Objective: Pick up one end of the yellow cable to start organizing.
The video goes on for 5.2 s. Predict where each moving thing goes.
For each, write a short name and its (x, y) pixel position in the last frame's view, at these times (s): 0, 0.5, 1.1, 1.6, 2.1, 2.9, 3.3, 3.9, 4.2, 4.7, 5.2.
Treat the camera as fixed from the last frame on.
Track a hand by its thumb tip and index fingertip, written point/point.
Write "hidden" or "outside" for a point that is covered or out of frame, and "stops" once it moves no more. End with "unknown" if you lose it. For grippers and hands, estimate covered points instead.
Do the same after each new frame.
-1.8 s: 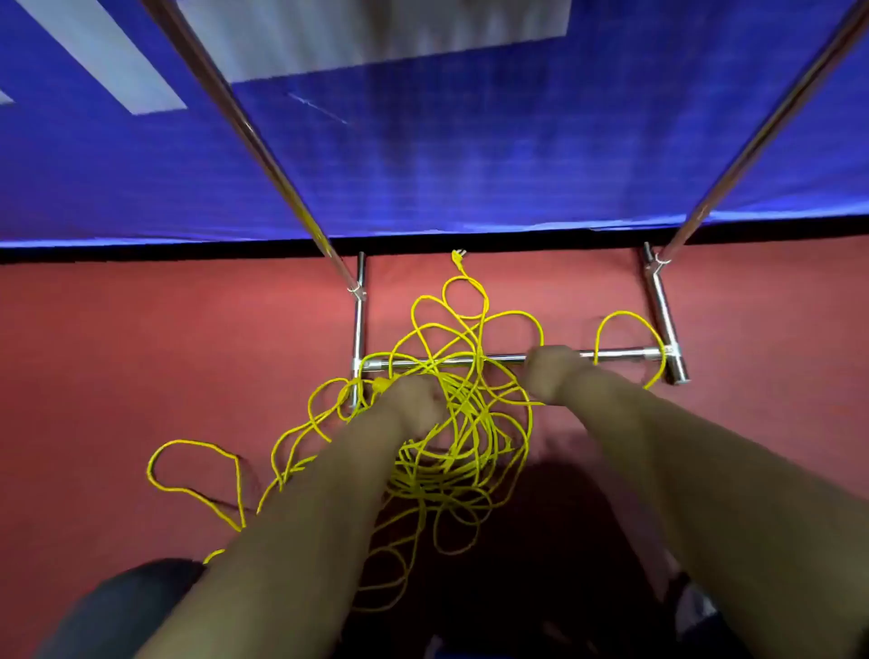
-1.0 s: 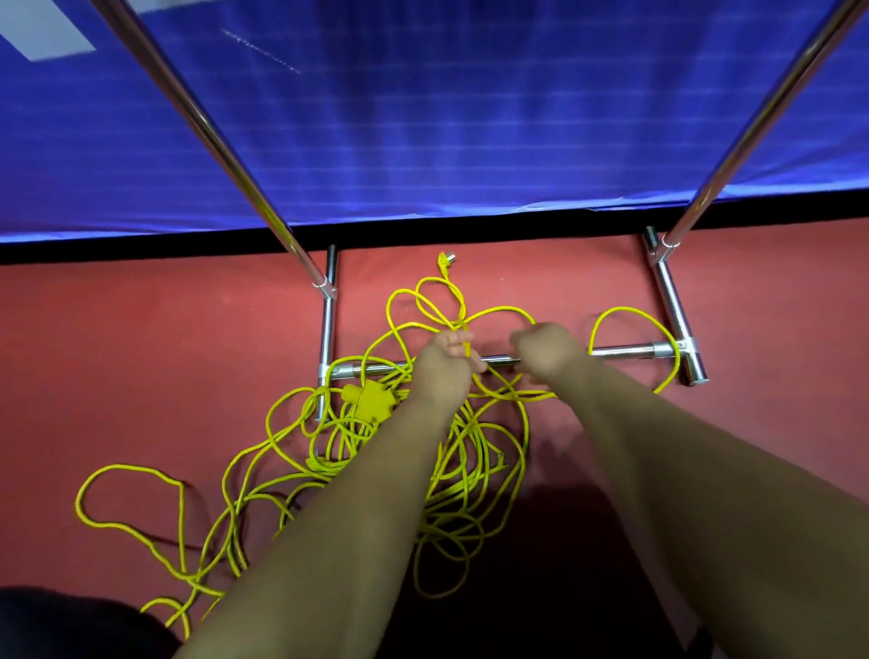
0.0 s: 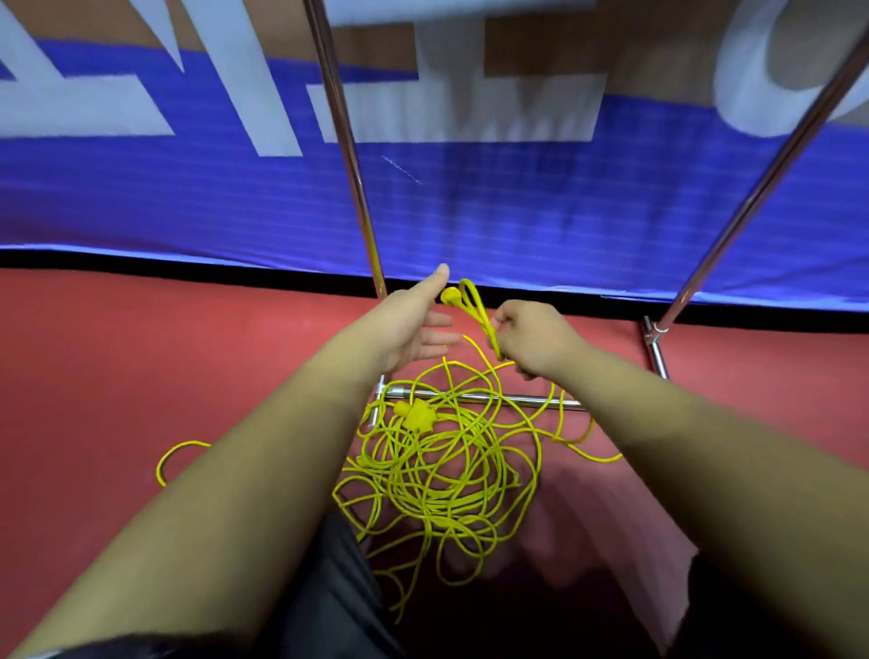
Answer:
yellow extension cable: (441, 465) (433, 472) (445, 487) (462, 492) (471, 488) (457, 486) stops
left hand: (451, 273)/(447, 300) (415, 300)/(411, 286) (440, 280)/(450, 301) (418, 331)/(435, 325) (423, 262)/(434, 264) (413, 322)/(411, 315) (407, 291)/(373, 300) (499, 331)/(506, 321) (513, 298)/(512, 291) (465, 309)/(480, 304) (447, 313)/(462, 317)
right hand: (504, 340)/(497, 339) (474, 299)/(482, 306) (525, 282)/(518, 289) (556, 297)/(507, 283) (551, 281)/(546, 301) (690, 118)/(650, 116) (771, 113)/(745, 105) (578, 227)/(557, 225) (535, 289)/(512, 297) (520, 302)/(517, 326) (546, 313)/(526, 322)

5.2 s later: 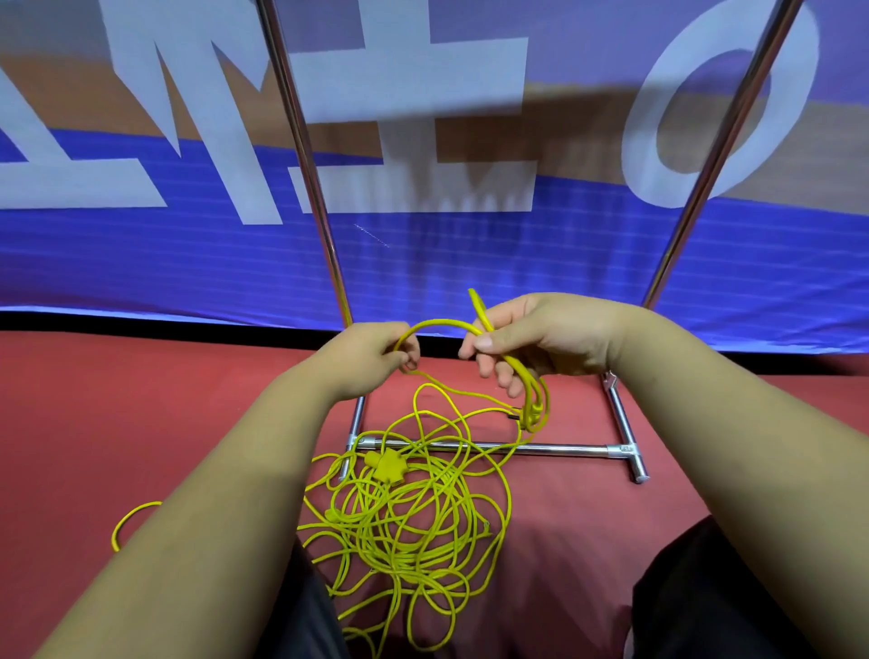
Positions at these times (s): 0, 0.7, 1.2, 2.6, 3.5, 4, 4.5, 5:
left hand: (402, 354)/(416, 357) (446, 318)/(463, 278) (434, 332)/(430, 334) (371, 390)/(366, 403) (361, 350)/(369, 351) (449, 394)/(440, 418) (459, 337)/(456, 330) (455, 355)/(461, 332)
right hand: (478, 347)/(464, 356) (481, 338)/(467, 359) (485, 320)/(478, 359) (539, 265)/(519, 282) (548, 275)/(535, 280) (536, 271)/(525, 275) (493, 327)/(478, 348) (463, 326)/(472, 349)

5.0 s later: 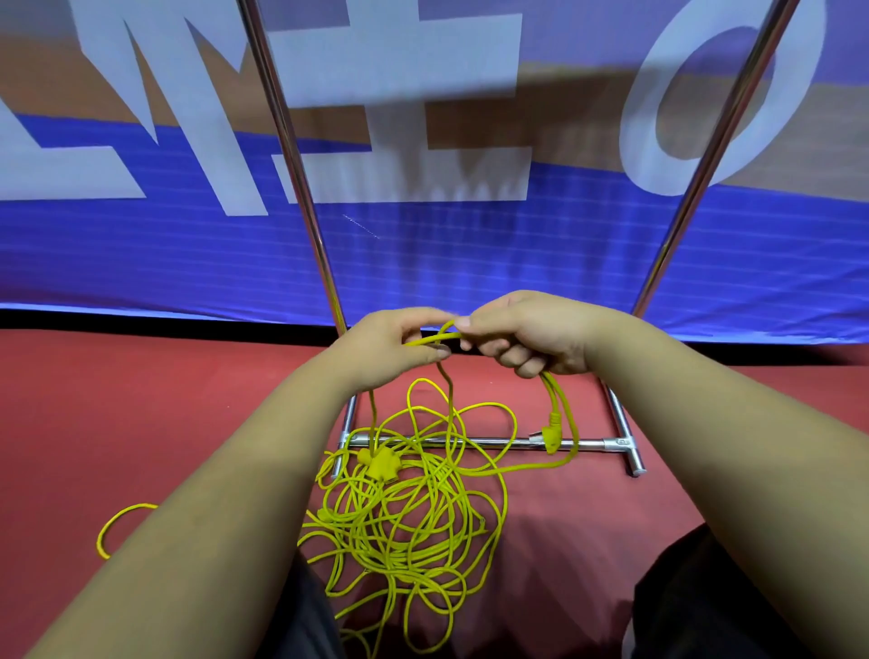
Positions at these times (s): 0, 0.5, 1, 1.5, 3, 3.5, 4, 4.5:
left hand: (448, 351)/(454, 327) (408, 316)/(415, 312) (406, 317)/(395, 314) (347, 380)/(333, 379) (429, 408)/(431, 409) (429, 291)/(439, 290) (450, 324)/(439, 313) (425, 356)/(424, 367)
right hand: (456, 321)/(466, 345) (454, 330)/(473, 352) (460, 332)/(481, 354) (565, 239)/(564, 261) (479, 302)/(485, 313) (488, 270)/(481, 322) (462, 321)/(455, 342) (484, 320)/(482, 330)

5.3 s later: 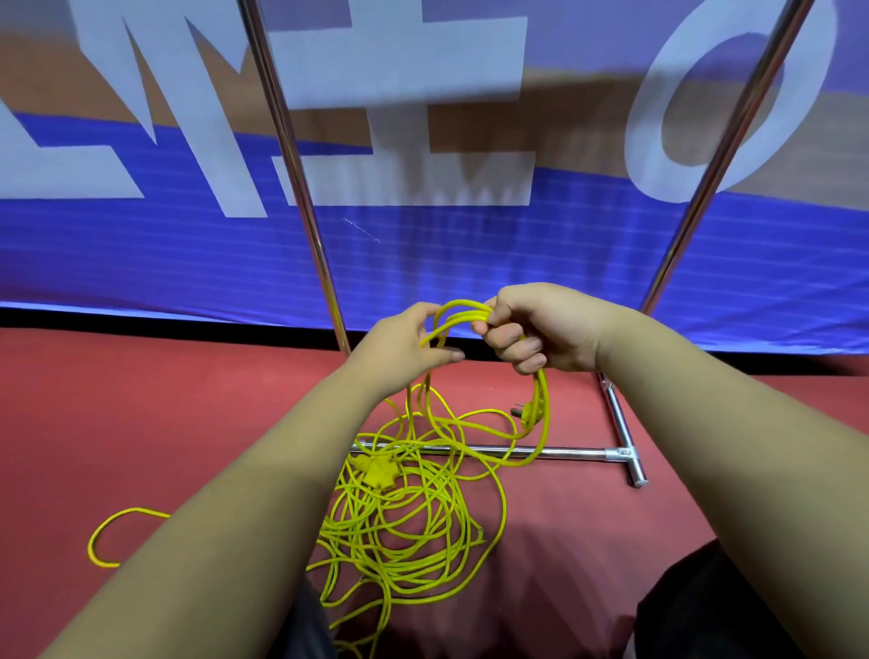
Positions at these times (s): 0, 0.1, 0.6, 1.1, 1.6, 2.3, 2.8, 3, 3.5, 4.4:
left hand: (462, 352)/(445, 313) (460, 357)/(449, 330) (417, 327)/(423, 322) (428, 327)/(431, 323) (449, 351)/(436, 323) (409, 375)/(388, 400) (444, 334)/(457, 332) (451, 322)/(467, 318) (426, 304)/(440, 298) (450, 354)/(446, 305)
right hand: (489, 321)/(484, 328) (477, 321)/(479, 334) (481, 332)/(484, 353) (476, 329)/(489, 362) (493, 325)/(495, 342) (578, 241)/(579, 255) (497, 318)/(500, 322) (473, 333)/(470, 351) (459, 316)/(469, 337) (476, 301)/(485, 310)

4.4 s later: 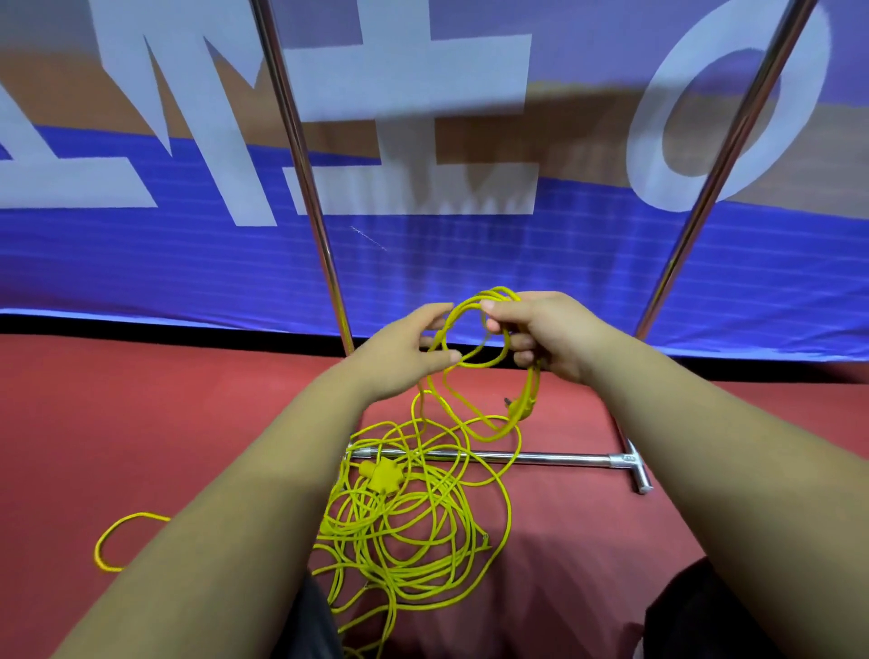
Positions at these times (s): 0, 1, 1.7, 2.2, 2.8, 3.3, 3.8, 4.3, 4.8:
left hand: (458, 358)/(453, 311) (458, 339)/(468, 321) (433, 343)/(452, 331) (422, 337)/(434, 320) (398, 335)/(426, 327) (415, 329)/(466, 303) (384, 372)/(387, 377) (383, 340)/(384, 347) (384, 359)/(383, 371)
right hand: (483, 306)/(492, 315) (474, 338)/(474, 352) (471, 319)/(481, 351) (453, 337)/(460, 356) (479, 331)/(474, 354) (462, 335)/(463, 356) (491, 323)/(487, 333) (482, 329)/(483, 341) (484, 325)/(486, 335)

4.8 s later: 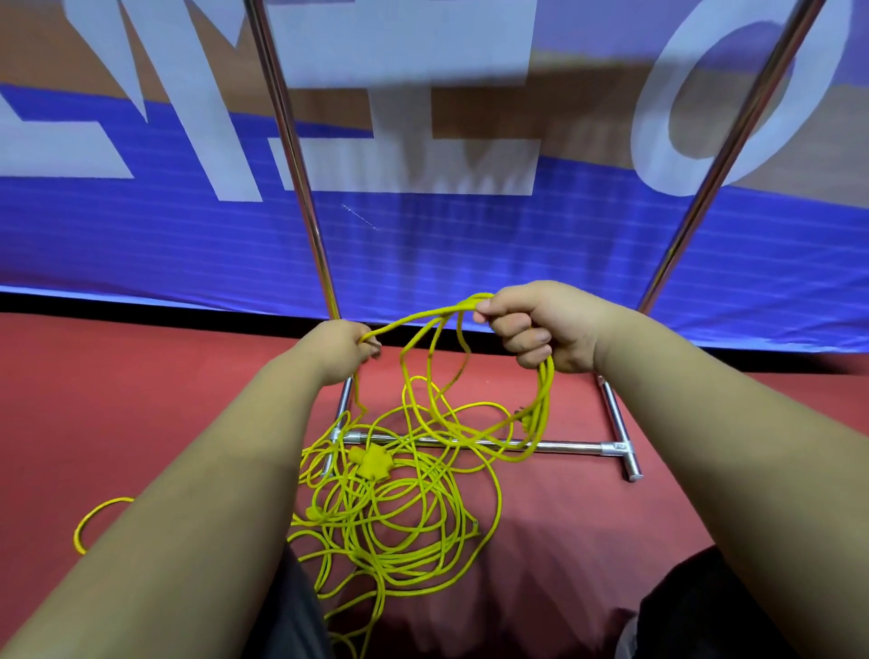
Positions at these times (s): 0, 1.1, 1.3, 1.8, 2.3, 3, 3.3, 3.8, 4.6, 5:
left hand: (374, 343)/(374, 355) (408, 329)/(423, 332) (448, 338)/(468, 320) (440, 343)/(432, 345) (406, 294)/(433, 265) (436, 326)/(448, 313) (425, 333)/(413, 340) (434, 296)/(431, 305) (408, 323)/(410, 303) (378, 350)/(376, 360)
right hand: (480, 309)/(482, 320) (556, 250)/(552, 263) (518, 286)/(519, 292) (475, 311)/(487, 300) (502, 299)/(506, 313) (466, 320)/(465, 335) (467, 323)/(470, 334) (461, 336)/(475, 350) (471, 292)/(497, 307) (504, 257)/(510, 281)

